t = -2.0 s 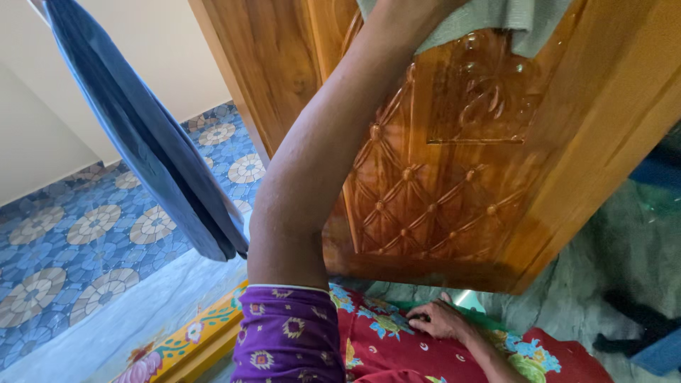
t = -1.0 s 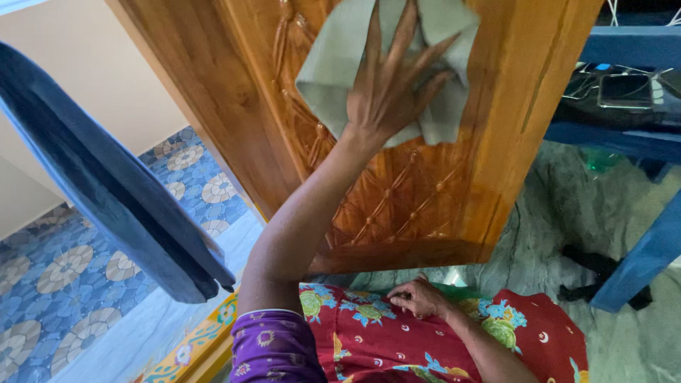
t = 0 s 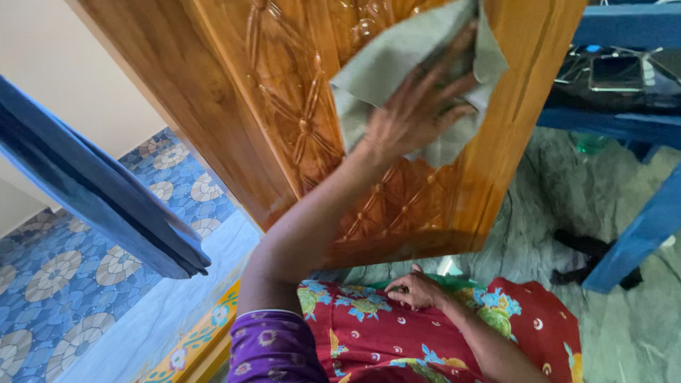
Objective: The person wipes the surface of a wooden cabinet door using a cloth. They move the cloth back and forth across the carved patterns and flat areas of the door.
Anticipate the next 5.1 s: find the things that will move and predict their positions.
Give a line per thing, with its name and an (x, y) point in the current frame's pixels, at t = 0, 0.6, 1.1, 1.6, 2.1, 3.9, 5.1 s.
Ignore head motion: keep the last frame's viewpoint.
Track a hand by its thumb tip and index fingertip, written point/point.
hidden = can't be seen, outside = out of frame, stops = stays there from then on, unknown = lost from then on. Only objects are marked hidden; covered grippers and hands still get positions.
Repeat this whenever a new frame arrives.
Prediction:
grey-green cloth: (420, 85) (392, 73) (412, 117) (390, 62) (417, 86) (288, 44) hidden
left hand: (477, 109)/(479, 76) (443, 82)/(449, 52) (450, 141)/(457, 111) (433, 59)/(448, 12) (463, 103)/(470, 67) (339, 20)/outside unknown
right hand: (390, 295)/(388, 293) outside/(651, 197) (554, 259)/(528, 242) (573, 240)/(589, 230) outside (417, 287)/(410, 270) (409, 294)/(403, 283)

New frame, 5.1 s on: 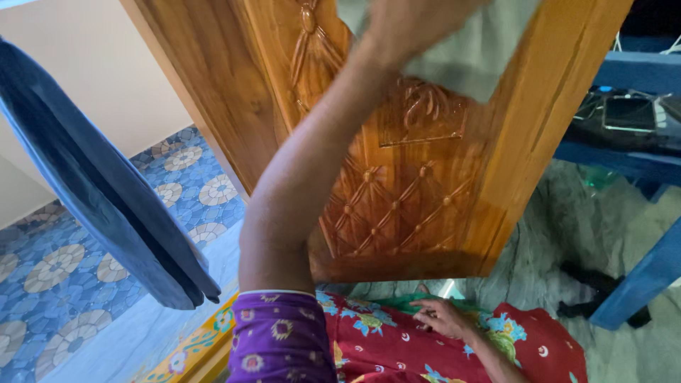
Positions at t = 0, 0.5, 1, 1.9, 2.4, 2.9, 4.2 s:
grey-green cloth: hidden hidden (325, 115) (424, 109) (433, 104) (406, 121) (388, 92)
right hand: (416, 319)/(410, 307) (422, 319)/(415, 306) (421, 318)/(415, 305) (416, 319)/(409, 306) (433, 280)/(399, 274) (469, 97)/(469, 74) (398, 69)/(398, 16)

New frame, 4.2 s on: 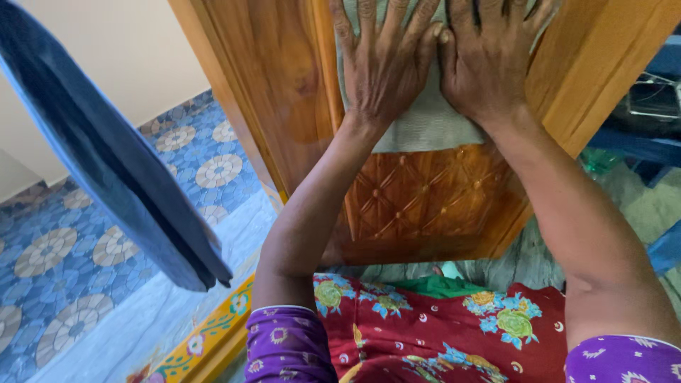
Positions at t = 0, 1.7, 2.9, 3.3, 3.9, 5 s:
grey-green cloth: (434, 59) (444, 71) (401, 85) (380, 93) (396, 186) (496, 168)
left hand: (432, 27)/outside (442, 39)/(444, 3) (382, 98)/(375, 61) (332, 237)/(321, 223) (332, 252)/(306, 238) (321, 252)/(300, 243)
right hand: (445, 34)/outside (465, 47)/(474, 9) (383, 99)/(393, 50) (365, 88)/(360, 39) (380, 198)/(370, 177) (491, 162)/(511, 133)

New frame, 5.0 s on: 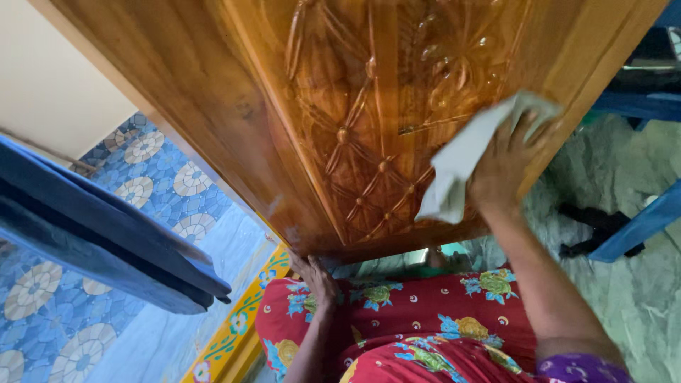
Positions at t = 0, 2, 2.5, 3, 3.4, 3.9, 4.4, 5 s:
grey-green cloth: (484, 151) hidden (376, 65) (426, 138) (449, 171) (342, 180) (429, 172) (455, 201)

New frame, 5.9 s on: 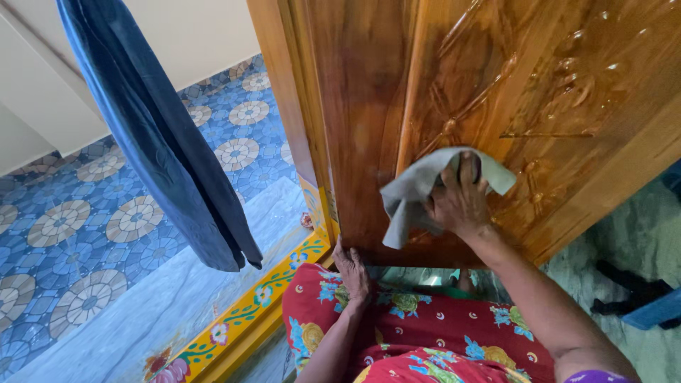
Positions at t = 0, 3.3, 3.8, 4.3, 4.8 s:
grey-green cloth: (438, 189) hidden (571, 85) (622, 71) (530, 128)
right hand: (420, 195)/(427, 170) (463, 290)/(456, 305) (517, 257)/(494, 263) (519, 256)/(495, 261) (513, 257)/(491, 264)

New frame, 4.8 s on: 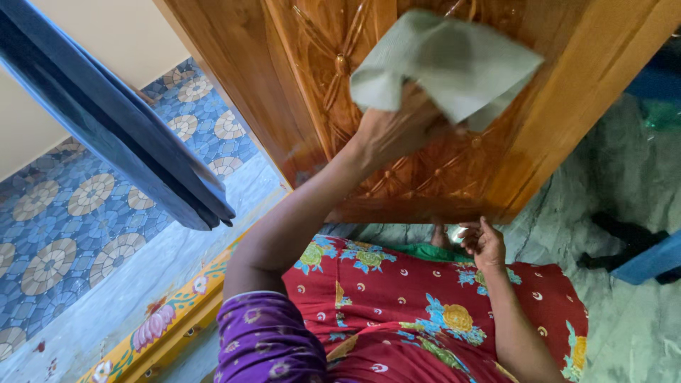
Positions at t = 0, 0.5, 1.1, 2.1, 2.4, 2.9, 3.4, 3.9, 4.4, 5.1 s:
grey-green cloth: (442, 69) (403, 70) (458, 118) (387, 89) (383, 54) (404, 144) (475, 97) (458, 88) (475, 102) (487, 132)
left hand: (456, 128)/(459, 110) (423, 68)/(440, 48) (490, 139)/(507, 109) (426, 99)/(412, 65) (426, 52)/(407, 10) (437, 155)/(429, 134) (519, 111)/(538, 80) (481, 111)/(497, 57) (411, 170)/(430, 132) (365, 222)/(356, 204)
right hand: (488, 217)/(465, 226) (484, 215)/(462, 225) (479, 215)/(459, 226) (473, 214)/(453, 226) (472, 216)/(453, 227) (471, 220)/(452, 232) (469, 228)/(445, 239) (476, 125)/(478, 102) (436, 106)/(456, 62) (431, 135)/(468, 91)

